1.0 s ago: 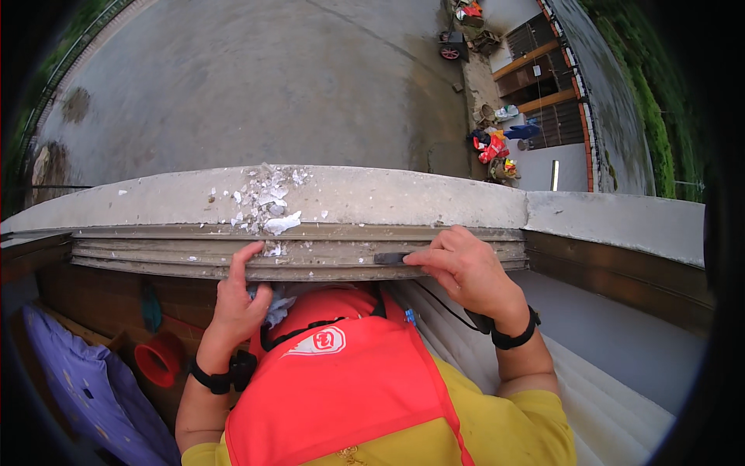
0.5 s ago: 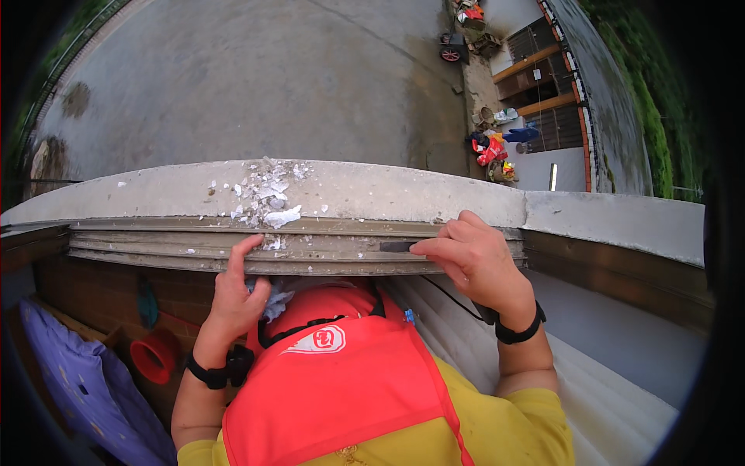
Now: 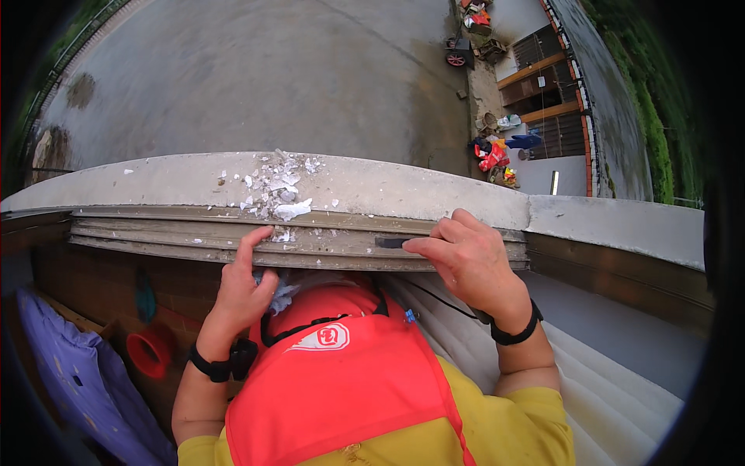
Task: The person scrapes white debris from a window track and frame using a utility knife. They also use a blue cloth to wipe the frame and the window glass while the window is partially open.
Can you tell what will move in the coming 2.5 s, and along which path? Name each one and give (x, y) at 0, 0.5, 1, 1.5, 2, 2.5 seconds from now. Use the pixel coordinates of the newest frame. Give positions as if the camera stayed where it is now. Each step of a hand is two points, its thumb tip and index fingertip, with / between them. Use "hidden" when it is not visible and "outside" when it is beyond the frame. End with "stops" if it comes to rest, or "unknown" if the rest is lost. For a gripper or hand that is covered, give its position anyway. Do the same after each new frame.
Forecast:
dark utility knife: (393, 243) (369, 241) (379, 239) (332, 236) (331, 234) (312, 235)
light blue cloth: (281, 296) (282, 295) (280, 296) (281, 298) (291, 305) (295, 306)
left hand: (265, 270)/(266, 228) (267, 266)/(266, 225) (267, 269)/(267, 228) (272, 266)/(268, 221) (278, 276)/(264, 221) (284, 274)/(266, 223)
right hand: (433, 251)/(413, 243) (417, 252)/(398, 247) (417, 248)/(398, 243) (369, 250)/(353, 240) (354, 229)/(352, 221) (316, 235)/(311, 220)

